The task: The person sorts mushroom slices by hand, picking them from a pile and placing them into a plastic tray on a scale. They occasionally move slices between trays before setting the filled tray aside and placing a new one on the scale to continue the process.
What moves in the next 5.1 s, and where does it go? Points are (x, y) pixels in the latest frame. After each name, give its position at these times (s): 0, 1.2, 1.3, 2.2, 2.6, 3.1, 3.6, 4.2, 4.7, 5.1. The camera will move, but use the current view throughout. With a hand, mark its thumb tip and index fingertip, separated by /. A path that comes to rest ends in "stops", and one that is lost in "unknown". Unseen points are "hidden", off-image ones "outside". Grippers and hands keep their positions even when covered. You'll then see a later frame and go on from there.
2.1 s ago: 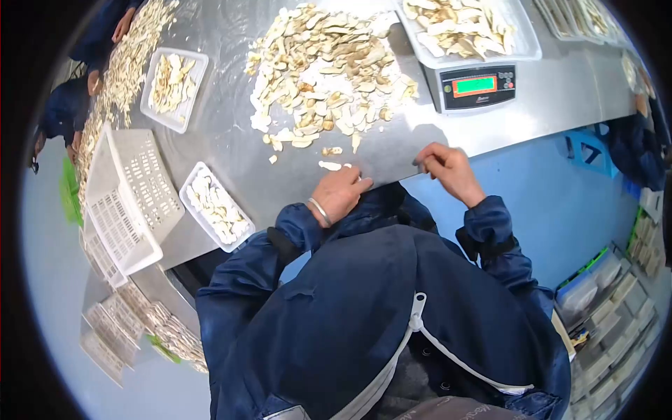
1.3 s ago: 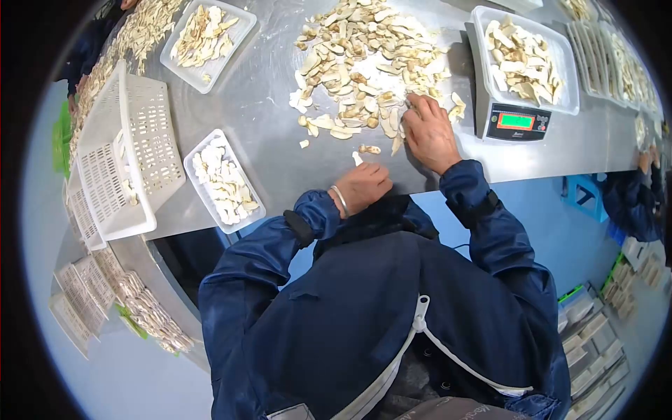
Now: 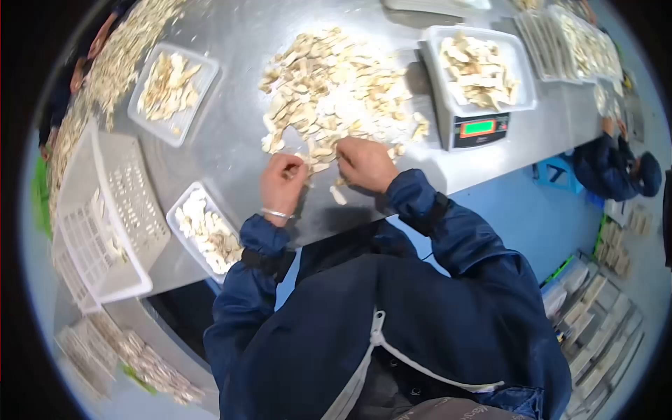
handful of mushroom slices: hidden hidden hidden (296, 162) (282, 164) (312, 187) (312, 189) (302, 189) (290, 168) (289, 167)
left hand: (305, 166)/(301, 165) (304, 177)/(299, 163) (308, 181)/(305, 167) (294, 166)/(296, 156) (285, 167)/(285, 162) (306, 190)/(308, 185) (304, 190)/(307, 186) (290, 170)/(316, 169) (275, 145)/(302, 141) (279, 146)/(296, 145)
right hand: (345, 157)/(347, 156) (345, 207)/(347, 196) (341, 205)/(347, 193) (343, 135)/(344, 133) (321, 153)/(324, 149) (360, 136)/(353, 135) (350, 137)/(349, 130) (349, 107)/(350, 98) (326, 124)/(325, 115) (367, 61)/(369, 59)

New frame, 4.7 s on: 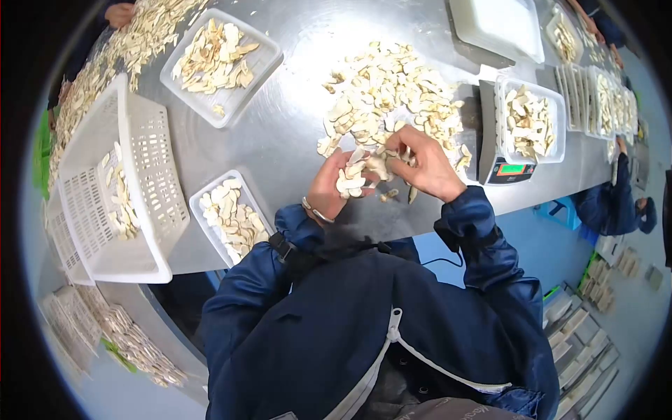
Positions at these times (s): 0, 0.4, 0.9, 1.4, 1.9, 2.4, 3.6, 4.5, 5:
handful of mushroom slices: (352, 178) (349, 176) (374, 165) (361, 161) (365, 157) (364, 158) (365, 152) (361, 152) (357, 152)
left hand: (342, 153)/(367, 155) (342, 153)/(359, 156) (371, 145)/(387, 144) (357, 133)/(370, 133) (363, 127)/(378, 133) (354, 129)/(376, 137) (361, 130)/(377, 129) (348, 128)/(371, 130) (337, 124)/(368, 130)
right hand: (401, 147)/(399, 137) (435, 88)/(437, 87) (433, 104)/(434, 102) (415, 85)/(416, 77) (420, 91)/(424, 87) (407, 91)/(412, 82) (435, 103)/(436, 93) (420, 89)/(425, 90) (414, 93)/(420, 94)

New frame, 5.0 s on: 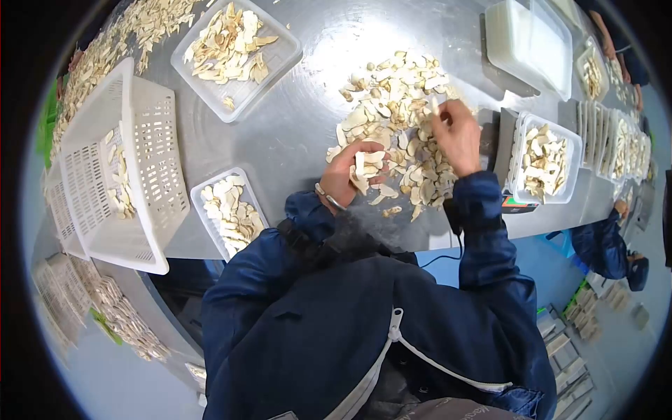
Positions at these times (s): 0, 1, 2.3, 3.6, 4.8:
handful of mushroom slices: (366, 169) (366, 175) (503, 159) hidden hidden
left hand: (351, 137)/(381, 147) (361, 150)/(378, 159) (502, 118)/(519, 138) (375, 206)/(380, 211) (566, 201)/(573, 193)
right hand: (434, 116)/(440, 117) (418, 112)/(421, 107) (575, 190)/(582, 188) (463, 254)/(464, 253) (566, 195)/(572, 188)

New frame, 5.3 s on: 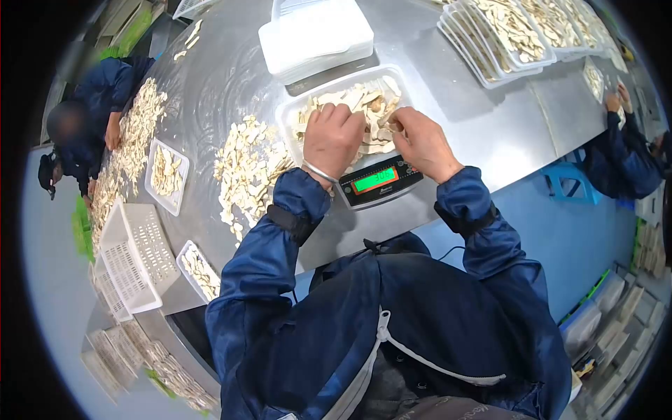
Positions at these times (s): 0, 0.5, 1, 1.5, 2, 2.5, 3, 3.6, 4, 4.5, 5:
small bunch of mushroom slices: hidden (283, 185) (332, 208) (295, 228) (296, 228) (294, 227) hidden hidden hidden hidden hidden
left hand: (358, 127)/(361, 120) (276, 164)/(286, 163) (321, 181)/(347, 190) (293, 205)/(301, 197) (295, 204)/(300, 196) (295, 206)/(300, 199) (335, 206)/(346, 193) (324, 191)/(332, 176) (317, 203)/(325, 198) (296, 224)/(307, 220) (279, 234)/(288, 229)
right hand: (401, 130)/(397, 123) (387, 120)/(383, 112) (383, 123)/(378, 106) (422, 120)/(421, 114) (388, 106)/(386, 101) (413, 98)/(406, 92) (369, 142)/(361, 136) (357, 166)/(349, 157) (347, 144)/(340, 139) (333, 128)/(326, 117) (319, 117)/(313, 106)

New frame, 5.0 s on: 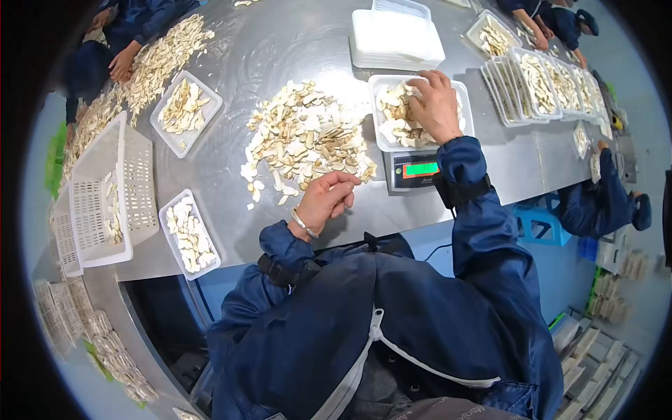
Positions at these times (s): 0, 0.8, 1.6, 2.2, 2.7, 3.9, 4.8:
small bunch of mushroom slices: hidden hidden hidden (365, 185) (258, 222) hidden hidden
left hand: (350, 184)/(358, 183) (379, 165)/(386, 165) (374, 162)/(381, 161) (363, 152)/(388, 166) (252, 205)/(261, 209) (314, 167)/(318, 166) (427, 154)/(428, 144)
right hand: (414, 97)/(411, 86) (443, 109)/(436, 95) (440, 103)/(437, 96) (402, 142)/(400, 129) (432, 136)/(431, 130) (498, 158)/(496, 153) (483, 112)/(480, 107)

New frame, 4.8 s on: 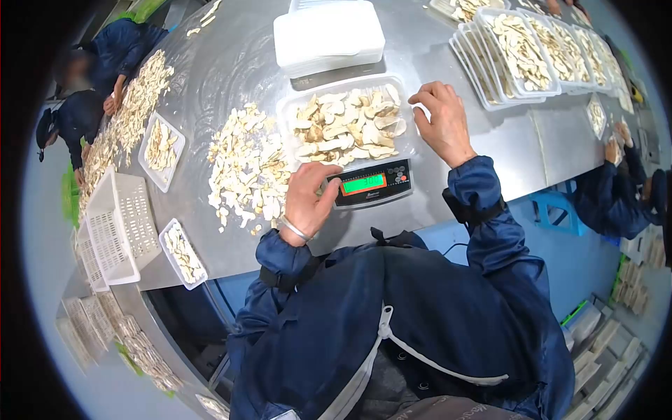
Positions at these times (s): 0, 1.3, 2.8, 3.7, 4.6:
clear plastic tray of mushroom slices: (346, 123) (346, 123) (346, 123) (355, 122) (424, 123)
left hand: (334, 183)/(338, 170) (325, 185)/(329, 173) (313, 185)/(286, 151) (343, 168)/(332, 135) (324, 122)/(324, 107)
right hand: (420, 109)/(415, 104) (369, 85)/(368, 81) (418, 136)/(426, 124) (418, 130)/(421, 118) (480, 152)/(479, 149)

